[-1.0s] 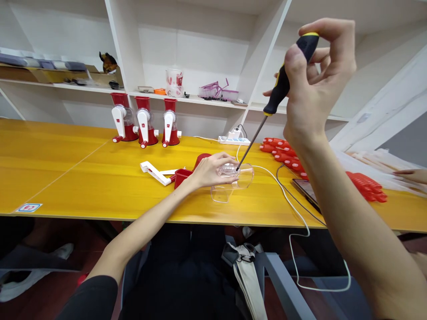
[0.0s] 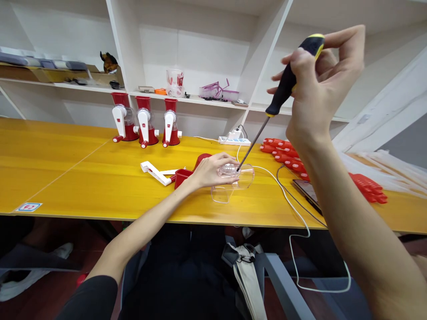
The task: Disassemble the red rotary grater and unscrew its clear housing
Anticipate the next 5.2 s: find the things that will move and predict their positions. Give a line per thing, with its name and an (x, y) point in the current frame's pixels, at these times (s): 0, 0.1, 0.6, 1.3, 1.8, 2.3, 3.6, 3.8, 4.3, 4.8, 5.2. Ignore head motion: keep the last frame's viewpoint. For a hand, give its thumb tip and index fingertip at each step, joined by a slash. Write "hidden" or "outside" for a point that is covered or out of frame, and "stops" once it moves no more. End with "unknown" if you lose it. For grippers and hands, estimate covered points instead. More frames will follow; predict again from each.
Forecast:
black and yellow screwdriver: (280, 98) (276, 98) (269, 97) (339, 155) (363, 189) (381, 182) (405, 192) (412, 195) (416, 194) (391, 191) (385, 182)
left hand: (237, 179)/(238, 166) (237, 180)/(237, 166) (237, 179)/(237, 166) (239, 186)/(240, 159) (235, 186)/(233, 160) (236, 187)/(239, 159) (243, 204)/(258, 170) (242, 203)/(258, 171) (240, 201)/(258, 173) (235, 184)/(252, 168) (240, 178)/(250, 170)
right hand: (296, 53)/(312, 54) (305, 54)/(298, 52) (288, 62)/(307, 51) (421, 129)/(401, 129) outside outside/(423, 179) unknown

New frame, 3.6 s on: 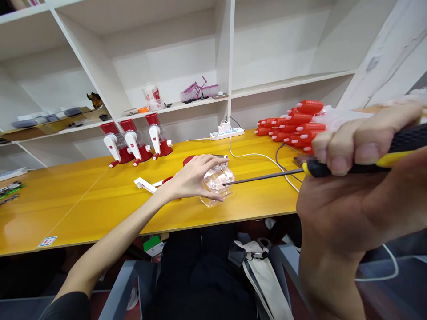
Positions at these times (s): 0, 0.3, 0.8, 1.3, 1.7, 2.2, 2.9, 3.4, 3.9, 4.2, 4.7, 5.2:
black and yellow screwdriver: (327, 160) (329, 162) (330, 161) (337, 158) (319, 150) (256, 148) (250, 156) (324, 129) (303, 128) (312, 127) stops
clear plastic grater housing: (217, 181) (216, 181) (216, 182) (211, 176) (216, 173) (216, 175) (216, 175) stops
left hand: (223, 201)/(230, 163) (221, 200)/(230, 164) (218, 199)/(231, 166) (212, 182)/(225, 162) (217, 174)/(225, 164) (214, 180)/(212, 163) (220, 187)/(211, 158) (223, 188)/(203, 158) (222, 191)/(203, 162) (197, 168)/(190, 152) (191, 167)/(185, 154) (232, 177)/(208, 152)

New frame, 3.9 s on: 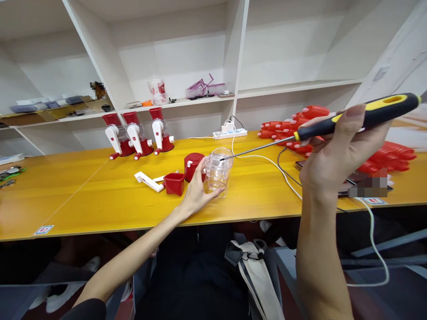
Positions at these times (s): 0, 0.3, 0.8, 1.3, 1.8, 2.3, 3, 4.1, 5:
black and yellow screwdriver: (314, 131) (322, 131) (325, 128) (324, 128) (328, 128) (330, 129) (280, 137) (271, 140) (268, 141)
clear plastic grater housing: (218, 172) (217, 172) (217, 172) (218, 171) (220, 174) (213, 162) (209, 162) stops
left hand: (224, 190)/(206, 159) (199, 166)/(193, 149) (193, 164)/(187, 151) (235, 177)/(212, 150) (228, 180)/(208, 152) (217, 169)/(214, 144) (213, 171)/(229, 160) (219, 171)/(224, 170) (214, 171)/(225, 167)
right hand: (374, 105)/(353, 115) (388, 105)/(370, 111) (382, 108)/(371, 106) (381, 110)/(368, 108) (389, 110)/(392, 104) (386, 107)/(399, 98) (292, 117)/(295, 120) (275, 124)/(280, 126) (271, 126)/(277, 127)

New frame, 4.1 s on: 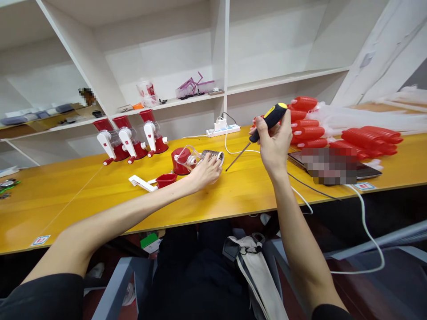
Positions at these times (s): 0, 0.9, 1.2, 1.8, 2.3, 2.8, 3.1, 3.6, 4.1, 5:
black and yellow screwdriver: (258, 135) (256, 136) (261, 134) (260, 134) (249, 121) (230, 101) (209, 99) (168, 103) (185, 95) (177, 101)
clear plastic grater housing: (202, 162) (203, 164) (205, 161) (209, 170) (211, 169) (213, 172) (216, 172) stops
left hand: (212, 170)/(217, 168) (207, 170)/(218, 164) (209, 168)/(218, 151) (210, 170)/(197, 153) (210, 177)/(194, 159) (203, 182)/(189, 165) (212, 178)/(204, 155) (216, 185)/(203, 158) stops

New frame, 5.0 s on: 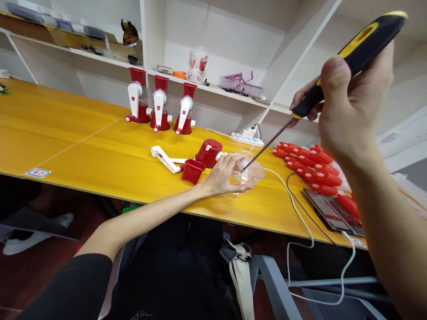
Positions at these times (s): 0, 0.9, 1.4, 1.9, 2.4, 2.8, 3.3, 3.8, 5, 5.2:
black and yellow screwdriver: (312, 98) (301, 96) (301, 94) (300, 95) (306, 95) (307, 95) (310, 94) (308, 93) (301, 95) (301, 94)
right hand: (336, 61)/(342, 56) (331, 67)/(349, 22) (330, 74)/(350, 19) (333, 66)/(355, 19) (346, 61)/(368, 20) (333, 68)/(371, 13) (335, 72)/(386, 14) (341, 64)/(372, 19) (307, 81)/(357, 22) (321, 80)/(359, 16)

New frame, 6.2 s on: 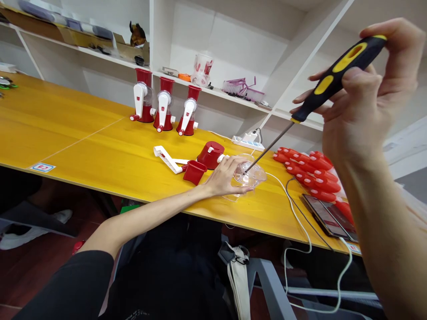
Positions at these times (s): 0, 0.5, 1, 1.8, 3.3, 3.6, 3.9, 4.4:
black and yellow screwdriver: (311, 103) (308, 104) (326, 99) (313, 104) hidden hidden (361, 94) (351, 148)
left hand: (253, 192)/(250, 163) (253, 191)/(249, 163) (253, 191)/(250, 162) (253, 192)/(249, 163) (252, 191)/(250, 162) (253, 179)/(248, 155) (251, 160)/(246, 152) (218, 149)/(215, 149)
right hand: (338, 87)/(367, 40) (326, 80)/(361, 40) (363, 65)/(391, 28) (345, 74)/(369, 33) unknown

